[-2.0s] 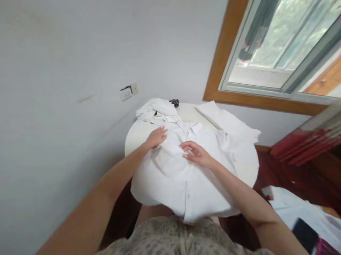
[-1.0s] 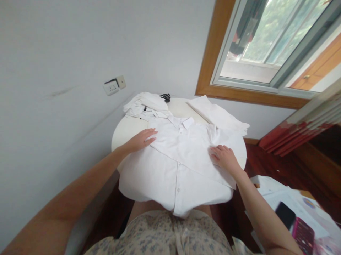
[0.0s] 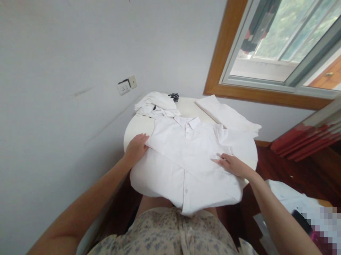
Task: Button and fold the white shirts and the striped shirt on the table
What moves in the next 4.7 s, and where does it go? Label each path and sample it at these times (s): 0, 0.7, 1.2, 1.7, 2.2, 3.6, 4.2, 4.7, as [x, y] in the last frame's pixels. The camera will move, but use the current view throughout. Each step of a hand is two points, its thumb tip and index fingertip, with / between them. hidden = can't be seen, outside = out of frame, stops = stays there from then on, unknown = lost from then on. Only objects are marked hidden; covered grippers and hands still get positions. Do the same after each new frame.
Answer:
white button-up shirt: [185, 161] [185, 161] [186, 161] [185, 161] [186, 161] [187, 149] [186, 155] [186, 155]
left hand: [145, 144]/[149, 138] [149, 124]/[148, 126] [158, 119]/[157, 121] [162, 120]/[157, 118] [160, 135]/[152, 138] [155, 88]/[152, 88] [181, 123]/[183, 118] [183, 128]/[182, 122]
right hand: [218, 160]/[220, 162] [221, 167]/[225, 172] [225, 173]/[226, 177] [224, 172]/[227, 173] [222, 164]/[227, 168] [224, 96]/[227, 98] [190, 124]/[190, 119] [194, 124]/[196, 120]

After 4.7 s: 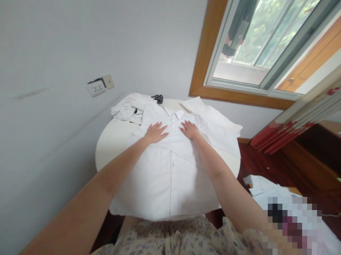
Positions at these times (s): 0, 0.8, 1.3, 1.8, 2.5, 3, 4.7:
right hand: [180, 128]/[182, 123] [220, 128]/[225, 130] [235, 132]/[246, 136] unknown

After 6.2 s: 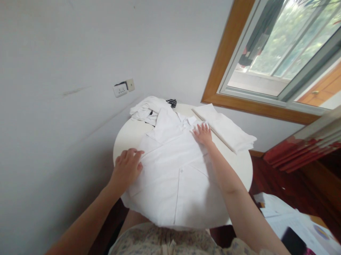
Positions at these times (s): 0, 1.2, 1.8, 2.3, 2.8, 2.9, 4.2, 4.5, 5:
white button-up shirt: [180, 169] [179, 166] [179, 168] [180, 171] [182, 145] [182, 141] [181, 153] stops
left hand: [140, 161]/[144, 153] [162, 112]/[159, 109] [163, 110]/[161, 110] [164, 110]/[163, 109] unknown
right hand: [193, 132]/[198, 125] [210, 124]/[210, 121] [205, 123]/[208, 121] [204, 120]/[205, 121] [217, 101]/[219, 101] [220, 110]/[223, 111] [211, 156]/[212, 153] [199, 153]/[201, 153] [202, 129]/[204, 130]

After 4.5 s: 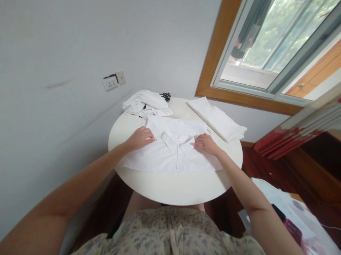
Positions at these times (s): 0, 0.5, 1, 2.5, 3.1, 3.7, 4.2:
left hand: [156, 140]/[153, 140] [157, 117]/[155, 116] [159, 126]/[155, 125] [155, 129]/[155, 128] [152, 124]/[148, 130] [157, 130]/[161, 124] [168, 133]/[173, 126]
right hand: [193, 145]/[196, 144] [196, 121]/[198, 123] [193, 129]/[194, 130] [197, 134]/[198, 136] [201, 133]/[206, 137] [199, 132]/[198, 128] [185, 136]/[185, 127]

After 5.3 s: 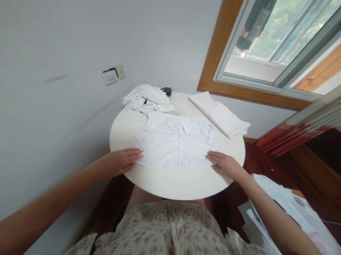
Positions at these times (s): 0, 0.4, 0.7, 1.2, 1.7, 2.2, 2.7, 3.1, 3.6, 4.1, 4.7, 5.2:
white button-up shirt: [177, 143] [177, 142] [177, 137] [178, 122] [177, 124] stops
left hand: [133, 164]/[144, 158] [130, 155]/[139, 152] [132, 139]/[133, 138] [140, 106]/[138, 107] [144, 112]/[142, 108] [175, 126]/[175, 119] [171, 125]/[168, 117] [166, 124]/[161, 118] [179, 130]/[180, 122] [170, 124]/[171, 118] [146, 121]/[136, 124] [152, 122]/[144, 121]
right hand: [215, 165]/[205, 157] [225, 162]/[214, 156] [231, 151]/[224, 147] [220, 122]/[219, 125] [214, 122]/[215, 120] [178, 127]/[179, 121] [189, 125]/[192, 120] [197, 125]/[200, 121] [180, 127]/[181, 121] [188, 127]/[189, 122] [207, 128]/[215, 131] [206, 126]/[209, 127]

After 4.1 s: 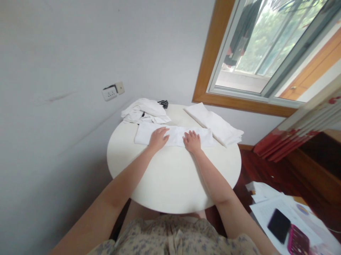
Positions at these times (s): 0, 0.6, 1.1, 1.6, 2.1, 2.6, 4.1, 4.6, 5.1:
white button-up shirt: [175, 136] [173, 137] [174, 136] [188, 149] [223, 123] [215, 122] [215, 124] [215, 124] hidden
white shirt: [144, 111] [144, 111] [144, 111] [144, 111] [144, 111] [144, 111] [147, 109] [152, 75] [198, 76]
left hand: [168, 135]/[168, 129] [144, 134]/[135, 136] [149, 135]/[143, 133] [160, 131]/[157, 128] [194, 98]/[191, 94] [192, 126]/[192, 119] [139, 92]/[139, 94] outside/[141, 13] unknown
right hand: [185, 138]/[186, 133] [203, 137]/[211, 140] [202, 136]/[205, 136] [220, 144]/[220, 143] [250, 124]/[251, 122] [229, 135]/[235, 134] [191, 138]/[189, 131] [187, 132]/[190, 123] [278, 48]/[261, 71]

